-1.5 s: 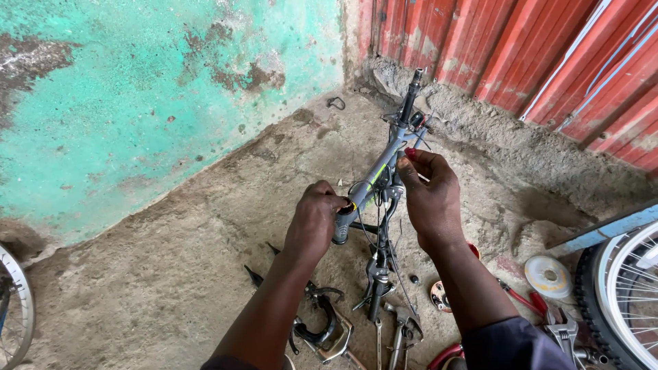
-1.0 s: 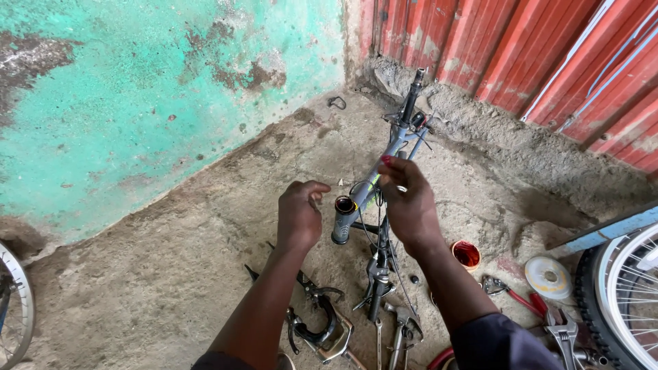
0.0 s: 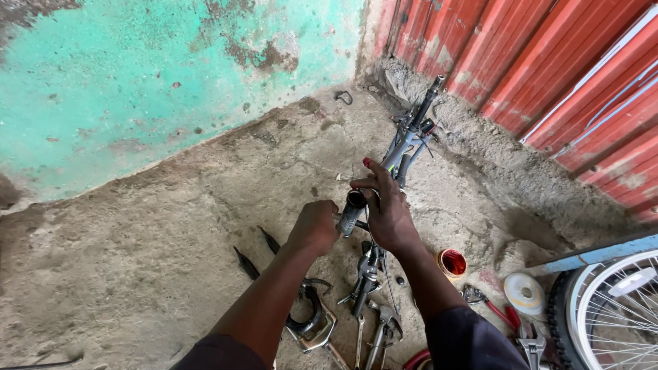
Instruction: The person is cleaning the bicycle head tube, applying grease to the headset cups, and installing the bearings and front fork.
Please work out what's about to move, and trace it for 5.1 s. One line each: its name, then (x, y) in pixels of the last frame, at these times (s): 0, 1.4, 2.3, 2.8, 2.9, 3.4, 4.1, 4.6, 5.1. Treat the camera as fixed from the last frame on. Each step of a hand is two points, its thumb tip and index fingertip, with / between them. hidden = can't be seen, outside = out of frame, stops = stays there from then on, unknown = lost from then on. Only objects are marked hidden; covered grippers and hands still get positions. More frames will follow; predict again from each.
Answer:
left hand: (337, 230)/(334, 212) (347, 197)/(353, 205) (348, 208)/(355, 205) (346, 213)/(351, 204) (347, 213)/(350, 205) (350, 215)/(351, 203) (350, 213)/(351, 201) (349, 215)/(350, 204) (354, 211)/(355, 204)
right hand: (369, 193)/(365, 160) (369, 214)/(373, 176) (363, 202)/(371, 167) (370, 196)/(380, 171) (366, 198)/(377, 174) (387, 192)/(396, 167) (386, 193)/(391, 164) (384, 192)/(390, 169) (357, 205)/(368, 173)

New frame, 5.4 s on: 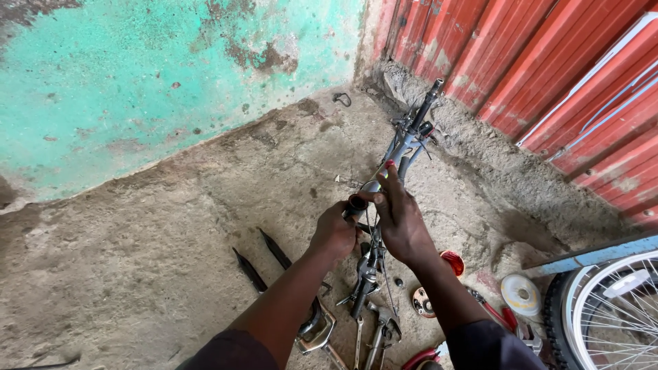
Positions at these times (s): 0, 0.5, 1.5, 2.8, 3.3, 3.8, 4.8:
right hand: (375, 190)/(388, 164) (368, 198)/(376, 169) (384, 207)/(367, 191) (376, 214)/(358, 194) (384, 208)/(367, 189) (353, 217)/(356, 193) (376, 196)/(359, 191)

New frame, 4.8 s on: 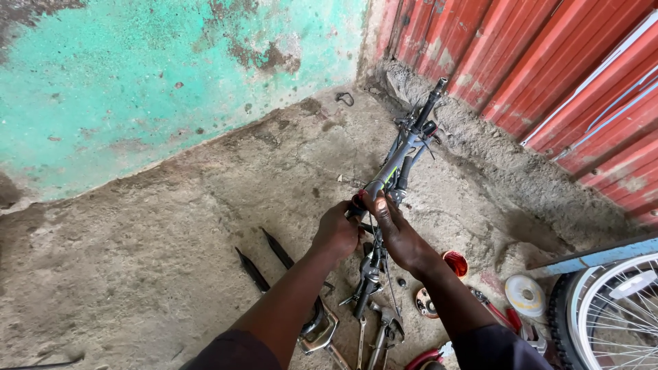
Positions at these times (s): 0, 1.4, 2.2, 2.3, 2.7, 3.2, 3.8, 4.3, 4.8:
right hand: (378, 194)/(361, 190) (425, 177)/(370, 186) (361, 224)/(370, 195) (358, 226)/(369, 195) (356, 232)/(368, 198) (365, 220)/(371, 196) (377, 216)/(373, 176) (379, 209)/(379, 167) (375, 211)/(360, 174)

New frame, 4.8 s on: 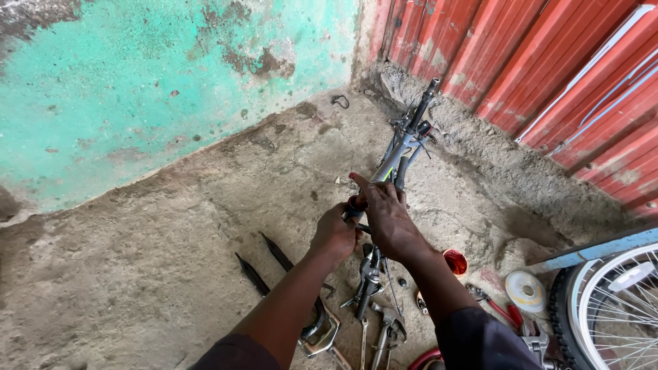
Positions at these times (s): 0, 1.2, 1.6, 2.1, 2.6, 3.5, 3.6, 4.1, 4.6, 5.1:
grey bicycle frame: (387, 168) (389, 167) (390, 165) (387, 168) (387, 170) (388, 180) stops
left hand: (353, 217)/(353, 206) (356, 215)/(357, 207) (357, 214)/(359, 208) (354, 218)/(354, 207) (355, 218)/(355, 207) (331, 214)/(337, 211) (333, 225)/(335, 213) (336, 221)/(340, 221) (338, 223)/(341, 224) (344, 223)/(343, 219)
right hand: (373, 213)/(357, 176) (360, 180)/(355, 186) (372, 213)/(355, 182) (385, 207)/(380, 179) (382, 210)/(379, 187) (403, 242)/(389, 235) (391, 266)/(369, 253) (373, 257)/(356, 248) stops

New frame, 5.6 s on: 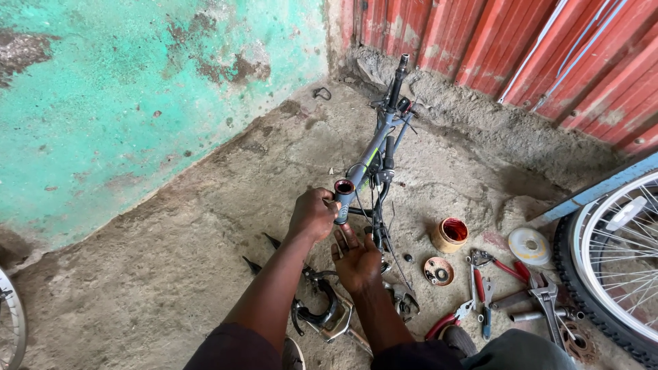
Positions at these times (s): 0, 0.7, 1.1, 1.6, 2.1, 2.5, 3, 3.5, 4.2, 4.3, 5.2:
left hand: (336, 203)/(335, 201) (338, 203)/(336, 201) (339, 204)/(336, 200) (341, 204)/(338, 201) (323, 196)/(324, 195) (320, 193)/(325, 194) (321, 191)/(325, 190) (323, 192)/(326, 190) (320, 197)/(324, 189) (321, 197)/(324, 188) (320, 191)/(327, 191)
right hand: (371, 234)/(354, 232) (371, 238)/(353, 235) (373, 239)/(347, 228) (373, 248)/(341, 231) (330, 246)/(325, 228) (331, 243)/(331, 226) (326, 242)/(329, 222) (315, 239)/(330, 214) (330, 245)/(326, 231) (333, 243)/(331, 231) (333, 242)/(332, 225)

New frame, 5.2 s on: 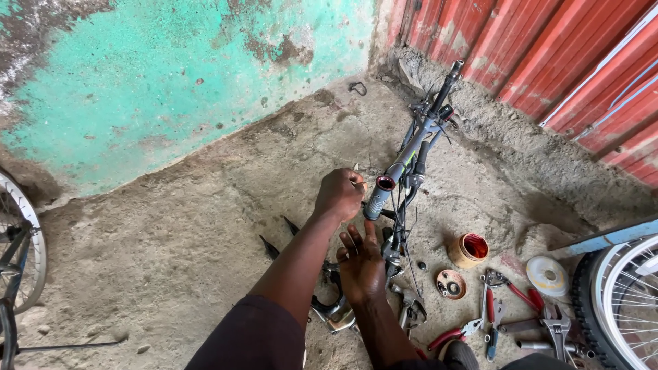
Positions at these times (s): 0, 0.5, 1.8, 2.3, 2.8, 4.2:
right hand: (366, 237)/(366, 221) (368, 240)/(363, 226) (371, 234)/(374, 224) (379, 233)/(376, 220) (374, 236)/(374, 220) (361, 236)/(369, 220)

